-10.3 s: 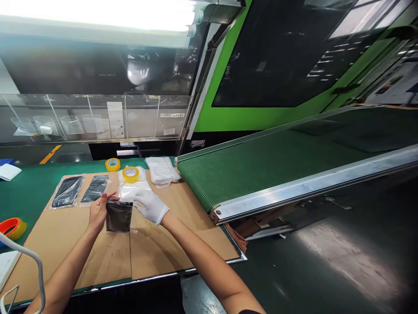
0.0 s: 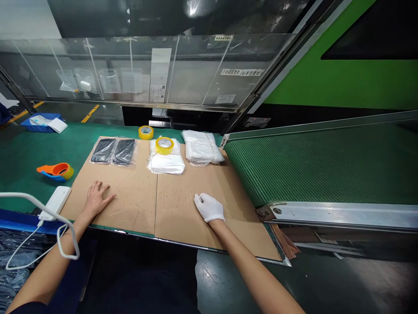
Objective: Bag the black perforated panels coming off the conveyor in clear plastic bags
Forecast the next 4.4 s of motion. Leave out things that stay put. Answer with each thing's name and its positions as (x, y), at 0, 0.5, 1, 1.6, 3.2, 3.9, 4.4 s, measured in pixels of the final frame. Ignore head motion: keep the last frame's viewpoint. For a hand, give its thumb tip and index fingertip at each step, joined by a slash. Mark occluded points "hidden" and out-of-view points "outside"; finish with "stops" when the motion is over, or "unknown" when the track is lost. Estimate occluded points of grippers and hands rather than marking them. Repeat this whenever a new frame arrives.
left hand: (112, 193)/(108, 186) (103, 200)/(101, 193) (98, 207)/(93, 200) (106, 220)/(104, 209) (107, 212)/(104, 203) (118, 197)/(112, 186) (119, 188)/(110, 181)

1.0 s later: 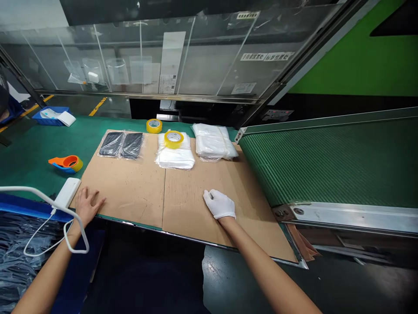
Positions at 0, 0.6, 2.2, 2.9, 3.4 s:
left hand: (106, 199)/(102, 192) (114, 212)/(113, 202) (115, 205)/(113, 196) (126, 190)/(120, 180) (127, 182)/(118, 175)

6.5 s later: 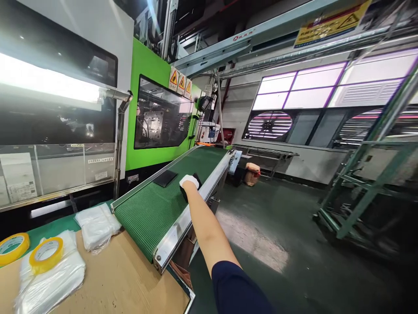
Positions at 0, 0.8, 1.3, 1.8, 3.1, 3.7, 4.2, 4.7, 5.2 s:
black perforated panel: (191, 187) outside (57, 313) (113, 273) (119, 268) (119, 268) (113, 272) (82, 287) (73, 283)
clear plastic bag: hidden hidden hidden (57, 271) (52, 283) (54, 280) (57, 277) (56, 277) (55, 280)

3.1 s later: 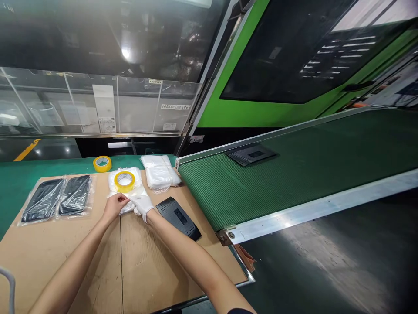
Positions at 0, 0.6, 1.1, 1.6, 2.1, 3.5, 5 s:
black perforated panel: (179, 218) (179, 218) (173, 219) (149, 218) (143, 211) (137, 201) (113, 202)
clear plastic bag: (128, 201) (129, 200) (130, 199) (130, 199) (129, 200) (130, 199) (122, 221)
left hand: (129, 199)/(126, 202) (127, 198)/(128, 197) (121, 199)/(124, 198) (123, 199)/(126, 198) (121, 198)/(124, 197) (123, 202)/(132, 193) (113, 234)/(120, 223)

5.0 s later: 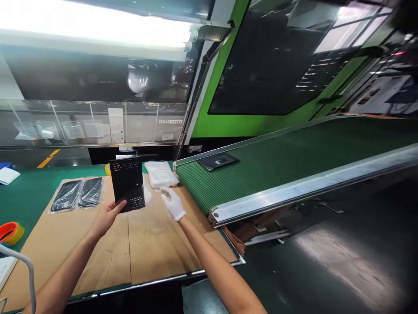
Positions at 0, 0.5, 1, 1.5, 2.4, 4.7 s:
black perforated panel: (127, 183) (141, 196) (124, 203) (122, 217) (114, 231) (70, 229)
clear plastic bag: (133, 199) (136, 217) (125, 220) (123, 225) (114, 232) (70, 230)
left hand: (128, 201)/(131, 200) (125, 222)/(129, 216) (115, 213)/(118, 209) (109, 207)/(112, 204) (105, 226)/(108, 218) (99, 226)/(97, 212)
right hand: (157, 191)/(157, 187) (142, 212)/(141, 205) (136, 215)/(134, 205) (141, 203)/(140, 202) (125, 203)/(125, 208) unknown

